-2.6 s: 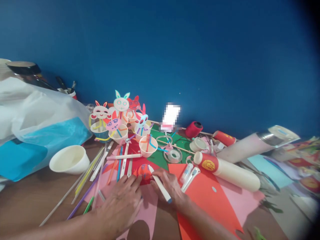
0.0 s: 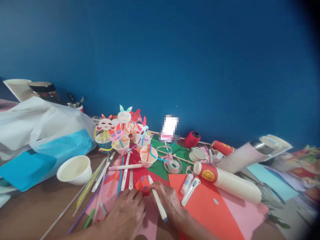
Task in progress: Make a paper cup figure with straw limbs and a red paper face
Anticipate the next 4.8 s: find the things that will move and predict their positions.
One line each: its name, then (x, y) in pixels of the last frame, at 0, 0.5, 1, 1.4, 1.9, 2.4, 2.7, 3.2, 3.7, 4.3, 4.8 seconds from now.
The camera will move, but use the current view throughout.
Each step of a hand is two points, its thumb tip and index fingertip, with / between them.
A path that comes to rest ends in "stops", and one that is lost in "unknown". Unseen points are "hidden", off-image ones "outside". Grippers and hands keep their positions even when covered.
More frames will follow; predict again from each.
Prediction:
white marker with blue end: (158, 199) (158, 200) (158, 200) (159, 200) (161, 196) (163, 193) (167, 186) (167, 182) (166, 181) (162, 190) (161, 195)
right hand: (155, 200)/(149, 191) (155, 202)/(149, 190) (152, 200)/(149, 190) (153, 204)/(150, 191) (156, 188)/(152, 185) (156, 189)/(154, 189) (158, 183)/(158, 184) (159, 179)/(159, 180) (157, 180)/(158, 180) (156, 187)/(154, 186) (154, 191)/(152, 189)

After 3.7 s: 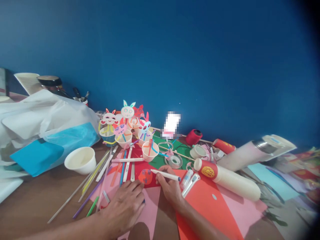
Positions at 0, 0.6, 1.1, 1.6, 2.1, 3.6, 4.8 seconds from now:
white marker with blue end: (166, 175) (162, 182) (161, 187) stops
left hand: (142, 202)/(141, 203) (144, 201)/(144, 200) (145, 201)/(143, 203) (143, 195)/(140, 200) (141, 192)/(138, 195) (136, 170)/(137, 168) (131, 173)/(129, 171)
right hand: (158, 173)/(158, 173) (156, 180)/(155, 179) (155, 183)/(152, 181) stops

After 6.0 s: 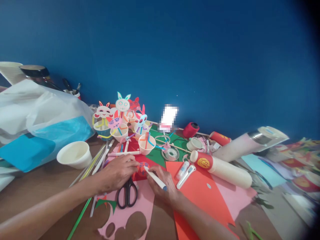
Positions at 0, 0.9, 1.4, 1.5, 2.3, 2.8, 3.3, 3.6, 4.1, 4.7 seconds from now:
white marker with blue end: (156, 179) (159, 172) (154, 174) stops

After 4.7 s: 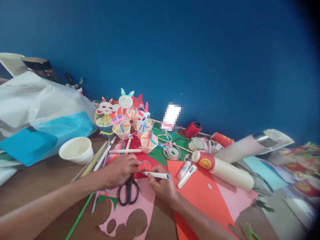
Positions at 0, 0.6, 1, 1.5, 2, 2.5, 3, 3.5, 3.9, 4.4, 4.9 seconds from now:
white marker with blue end: (157, 175) (166, 166) (167, 166) (164, 168) (163, 170) (164, 169) (164, 169) (164, 168) (165, 166) (165, 167) (169, 165)
right hand: (150, 173)/(151, 176) (159, 164)/(159, 165) (159, 165)/(159, 169) (157, 168)/(157, 171) (156, 169)/(156, 173) (157, 168)/(156, 172) (157, 169)/(157, 172) (157, 168)/(157, 171) (159, 166)/(158, 169) (158, 166)/(158, 170) (162, 163)/(162, 165)

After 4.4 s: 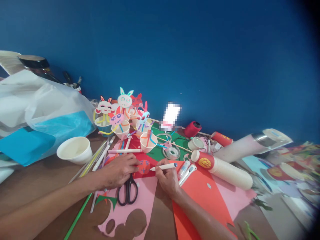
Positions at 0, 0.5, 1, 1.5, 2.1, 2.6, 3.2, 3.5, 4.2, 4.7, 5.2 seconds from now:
white marker with blue end: (165, 167) (168, 164) (167, 166) (164, 168) (163, 170) (164, 168) (163, 168) (169, 162) (176, 156) (169, 160) (168, 160)
right hand: (157, 166)/(158, 169) (161, 163)/(161, 165) (159, 165)/(160, 168) (156, 168)/(157, 172) (155, 169)/(156, 173) (157, 167)/(157, 171) (156, 168)/(157, 171) (163, 158)/(163, 161) (172, 152)/(170, 157) (164, 156)/(163, 161) (163, 157)/(162, 162)

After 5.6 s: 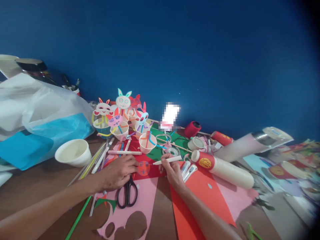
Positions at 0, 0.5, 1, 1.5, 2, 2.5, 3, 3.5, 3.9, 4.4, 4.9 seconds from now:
white marker with blue end: (168, 161) (173, 161) (167, 166) (165, 166) (166, 168) (164, 175) (152, 172) (151, 172) (151, 171) (151, 170) (157, 174)
left hand: (129, 172)/(142, 173) (129, 173)/(140, 173) (129, 172)/(140, 173) (129, 172)/(140, 173) (131, 165)/(138, 168) (132, 165)/(134, 169) (132, 166)/(136, 169) (131, 167)/(134, 171) (126, 149)/(131, 150) (132, 159)/(136, 160) (141, 164)/(137, 173)
right hand: (162, 158)/(162, 161) (166, 158)/(165, 160) (160, 163)/(161, 166) (157, 164)/(159, 167) (160, 165)/(159, 166) (156, 173)/(151, 166) (148, 177)/(144, 168) (147, 175)/(144, 167) (144, 177)/(143, 167) (145, 176)/(144, 166) (148, 178)/(147, 166)

